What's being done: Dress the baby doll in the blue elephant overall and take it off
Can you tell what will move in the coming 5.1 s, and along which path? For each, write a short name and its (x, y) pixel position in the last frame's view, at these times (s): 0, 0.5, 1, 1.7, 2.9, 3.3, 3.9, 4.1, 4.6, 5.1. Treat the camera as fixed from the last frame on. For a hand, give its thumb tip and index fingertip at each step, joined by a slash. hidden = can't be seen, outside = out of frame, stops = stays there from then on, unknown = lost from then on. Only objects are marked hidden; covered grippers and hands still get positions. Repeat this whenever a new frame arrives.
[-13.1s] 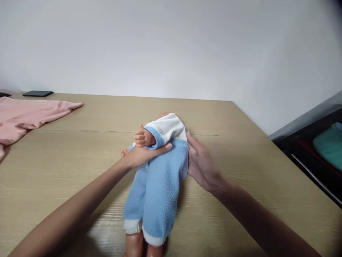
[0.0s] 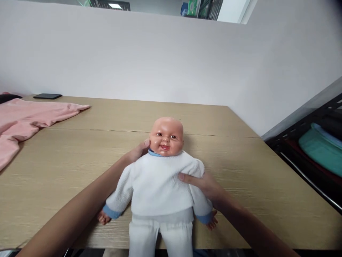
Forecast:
baby doll in white clothes: (162, 196) (162, 165) (164, 150) (165, 151) (163, 148) stops
left hand: (149, 141)/(164, 142) (158, 125)/(168, 128) (161, 119)/(165, 119) (163, 119)/(163, 116) outside/(166, 250) outside outside outside outside outside
right hand: (178, 175)/(175, 163) (185, 154)/(180, 152) (188, 149)/(191, 145) (188, 149)/(191, 147) outside/(209, 247) outside/(208, 255) outside outside outside (237, 254)/outside

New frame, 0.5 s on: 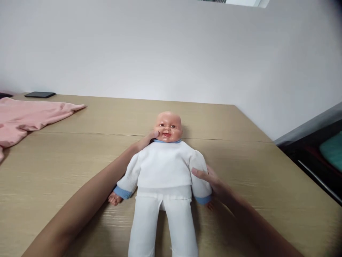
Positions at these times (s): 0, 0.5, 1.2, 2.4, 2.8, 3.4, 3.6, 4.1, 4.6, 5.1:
baby doll in white clothes: (164, 178) (166, 158) stops
left hand: (159, 131)/(171, 133) (162, 122)/(166, 121) (164, 122)/(164, 118) outside outside outside outside outside outside outside
right hand: (191, 167)/(184, 160) (194, 158)/(196, 152) (193, 159)/(196, 154) outside outside outside outside outside unknown

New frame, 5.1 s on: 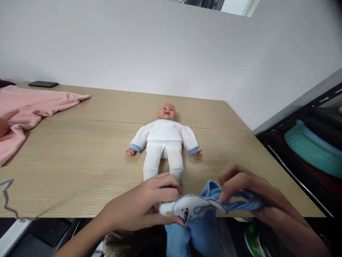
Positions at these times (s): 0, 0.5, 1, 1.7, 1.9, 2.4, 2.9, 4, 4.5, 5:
blue elephant overall: (195, 218) (181, 216) (171, 220) (163, 230) (160, 227) (158, 222) (155, 207) (156, 184) (164, 183) (170, 186)
left hand: (188, 228)/(180, 218) (183, 235)/(179, 204) (167, 236)/(184, 209) outside outside/(163, 207) (147, 215)/(147, 196) (143, 204)/(148, 192) (137, 186)/(137, 179) (139, 168)/(142, 158) (168, 175)/(165, 171)
right hand: (246, 206)/(223, 198) (185, 222)/(186, 209) (181, 224)/(164, 203) (174, 227)/(157, 217) outside/(147, 213) (166, 210)/(161, 190) (160, 202)/(154, 186) (161, 185)/(167, 183) (177, 174)/(176, 176) (179, 181)/(184, 186)

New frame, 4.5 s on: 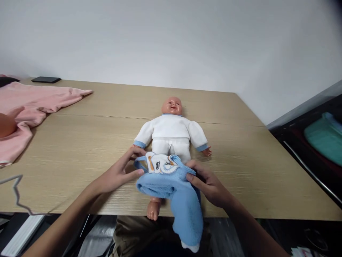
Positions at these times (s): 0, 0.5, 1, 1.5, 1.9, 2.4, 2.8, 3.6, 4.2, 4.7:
blue elephant overall: (171, 184) (179, 188) (185, 198) (181, 193) (183, 184) (188, 197) (186, 204) (179, 195) (179, 186) (176, 183)
left hand: (144, 168)/(147, 156) (177, 178)/(173, 172) (174, 210)/(178, 194) (169, 224)/(187, 180) (175, 189)/(175, 183) (178, 197)/(178, 185) (176, 200)/(182, 184) (170, 195)/(180, 180) (177, 196)/(171, 186) (167, 187)/(162, 164)
right hand: (186, 175)/(183, 177) (188, 184)/(193, 188) (195, 220)/(191, 204) (191, 205)/(177, 181) (194, 189)/(191, 174) (195, 198)/(193, 193) (190, 213)/(186, 196) (185, 201)/(188, 194) (194, 191)/(191, 183) (199, 172)/(195, 177)

